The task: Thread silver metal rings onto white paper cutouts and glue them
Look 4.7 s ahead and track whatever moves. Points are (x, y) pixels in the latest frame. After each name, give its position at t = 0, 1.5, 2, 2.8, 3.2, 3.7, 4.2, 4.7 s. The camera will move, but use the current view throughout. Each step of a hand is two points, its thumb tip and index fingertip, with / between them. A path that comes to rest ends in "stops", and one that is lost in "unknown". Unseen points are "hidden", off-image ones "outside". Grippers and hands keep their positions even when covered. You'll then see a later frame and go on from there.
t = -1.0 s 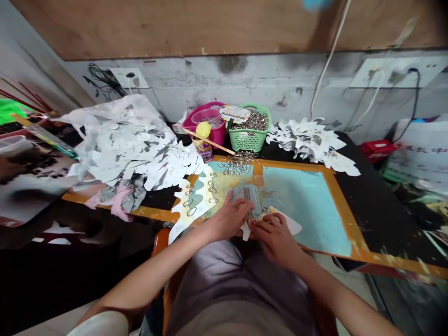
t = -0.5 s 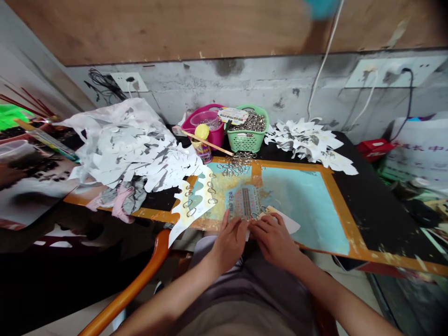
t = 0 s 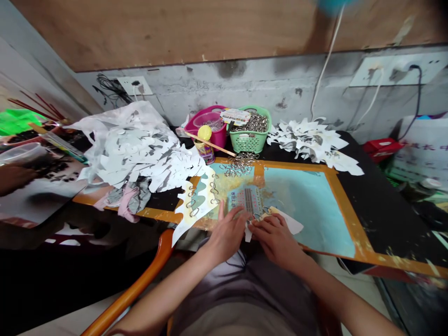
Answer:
left hand: (242, 227)/(252, 217) (241, 231)/(245, 229) (242, 232)/(248, 231) (243, 230)/(247, 229) (243, 229)/(248, 227) (247, 230)/(250, 226) (248, 230)/(247, 234) (244, 246)/(252, 234)
right hand: (259, 239)/(246, 228) (253, 231)/(245, 224) (256, 231)/(248, 229) (254, 230)/(250, 226) (265, 229)/(258, 218) (258, 233)/(254, 223) (259, 230)/(256, 231) (265, 228)/(259, 224)

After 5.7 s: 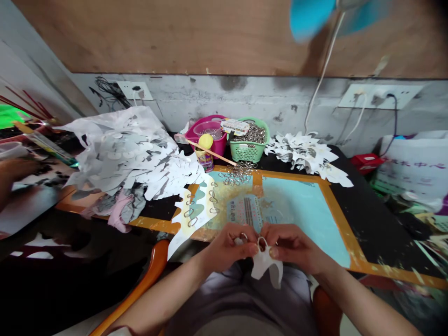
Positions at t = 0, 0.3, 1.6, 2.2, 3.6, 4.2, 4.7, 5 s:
white paper cutout with metal rings: (263, 259) (260, 238) (254, 228) (256, 237) (251, 242) (253, 242) (257, 244) (256, 234)
left hand: (260, 249)/(253, 255) (243, 223)/(249, 224) (256, 232)/(249, 234) (259, 239)/(248, 251) (250, 237)/(244, 250) (252, 226)/(252, 236) (237, 234)/(251, 237) (261, 250)/(260, 242)
right hand: (270, 252)/(271, 254) (272, 238)/(272, 240) (257, 223)/(262, 230) (273, 232)/(259, 230) (256, 229)/(259, 243) (259, 228)/(261, 241) (257, 218)/(259, 233) (261, 208)/(260, 225)

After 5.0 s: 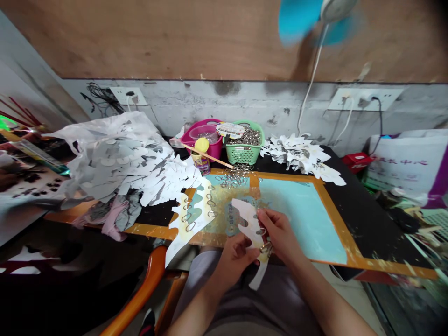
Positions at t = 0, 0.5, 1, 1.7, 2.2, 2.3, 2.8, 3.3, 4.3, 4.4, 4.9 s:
white paper cutout with metal rings: (255, 235) (250, 237) (249, 236) (247, 239) (260, 243) (261, 244) (262, 239) stops
left hand: (261, 251)/(260, 243) (249, 234)/(243, 232) (249, 233)/(238, 229) (248, 244)/(244, 241) (259, 241)/(264, 228) (261, 236)/(263, 224) (260, 236)/(263, 240) (259, 236)/(264, 238) (258, 237)/(265, 234) stops
right hand: (259, 210)/(259, 226) (257, 229)/(256, 221) (256, 225)/(256, 222) (254, 234)/(253, 237) (261, 231)/(262, 236) (261, 233)/(261, 238) (272, 235)/(261, 234) (271, 236)/(262, 236) (274, 233)/(267, 219) (270, 231)/(266, 225) (278, 226)/(278, 230)

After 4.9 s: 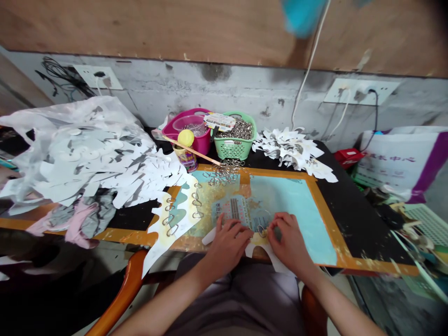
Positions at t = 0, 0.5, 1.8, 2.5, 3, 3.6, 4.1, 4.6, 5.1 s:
right hand: (268, 228)/(267, 232) (257, 229)/(253, 219) (268, 249)/(257, 239) (264, 249)/(254, 232) (263, 253)/(250, 248) (262, 252)/(251, 242) (261, 253)/(248, 241) (265, 245)/(256, 235) (268, 243)/(256, 233)

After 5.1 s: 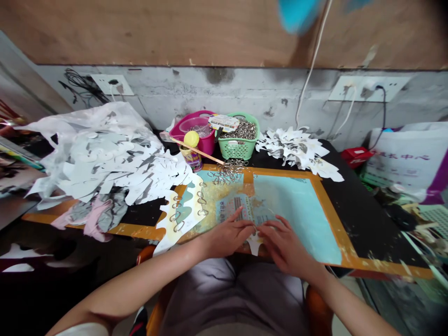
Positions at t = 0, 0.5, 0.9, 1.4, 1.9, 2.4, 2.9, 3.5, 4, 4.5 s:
white paper cutout with metal rings: (254, 242) (255, 242) (254, 243) (255, 243) (255, 242) (253, 244) (255, 244) (247, 237) (245, 255) (238, 256)
left hand: (244, 236)/(254, 234) (250, 236)/(259, 232) (252, 232)/(257, 237) (249, 233)/(249, 238) (248, 233)/(250, 237) (249, 236)/(252, 238) (246, 254)/(251, 248) (233, 250)/(229, 239) (244, 237)/(242, 243) (228, 237)/(246, 254)
right hand: (271, 240)/(259, 230) (266, 242)/(258, 226) (266, 241)/(258, 225) (267, 240)/(259, 233) (266, 240)/(258, 233) (258, 238)/(257, 240) (270, 235)/(263, 233) (255, 235)/(262, 236) (248, 249)/(256, 253) (252, 254)/(253, 268)

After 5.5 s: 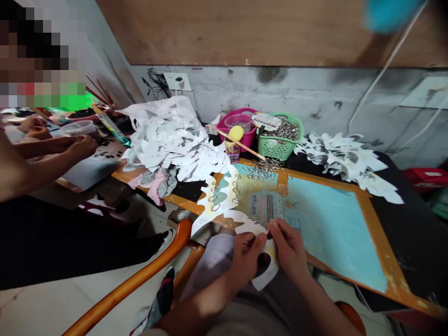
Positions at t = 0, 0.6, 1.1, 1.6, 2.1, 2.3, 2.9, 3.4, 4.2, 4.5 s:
white paper cutout with metal rings: (258, 237) (257, 241) (256, 232) (262, 226) (262, 224) (262, 230) (261, 236) (263, 229) (269, 227) (269, 225)
right hand: (271, 223)/(272, 240) (267, 246)/(275, 254) (268, 239)/(267, 241) (270, 227)/(271, 233) (268, 221)/(272, 229) (268, 222)/(275, 233) (270, 224)/(276, 239) (279, 225)/(274, 227) (285, 220)/(285, 215) (284, 220)/(281, 217)

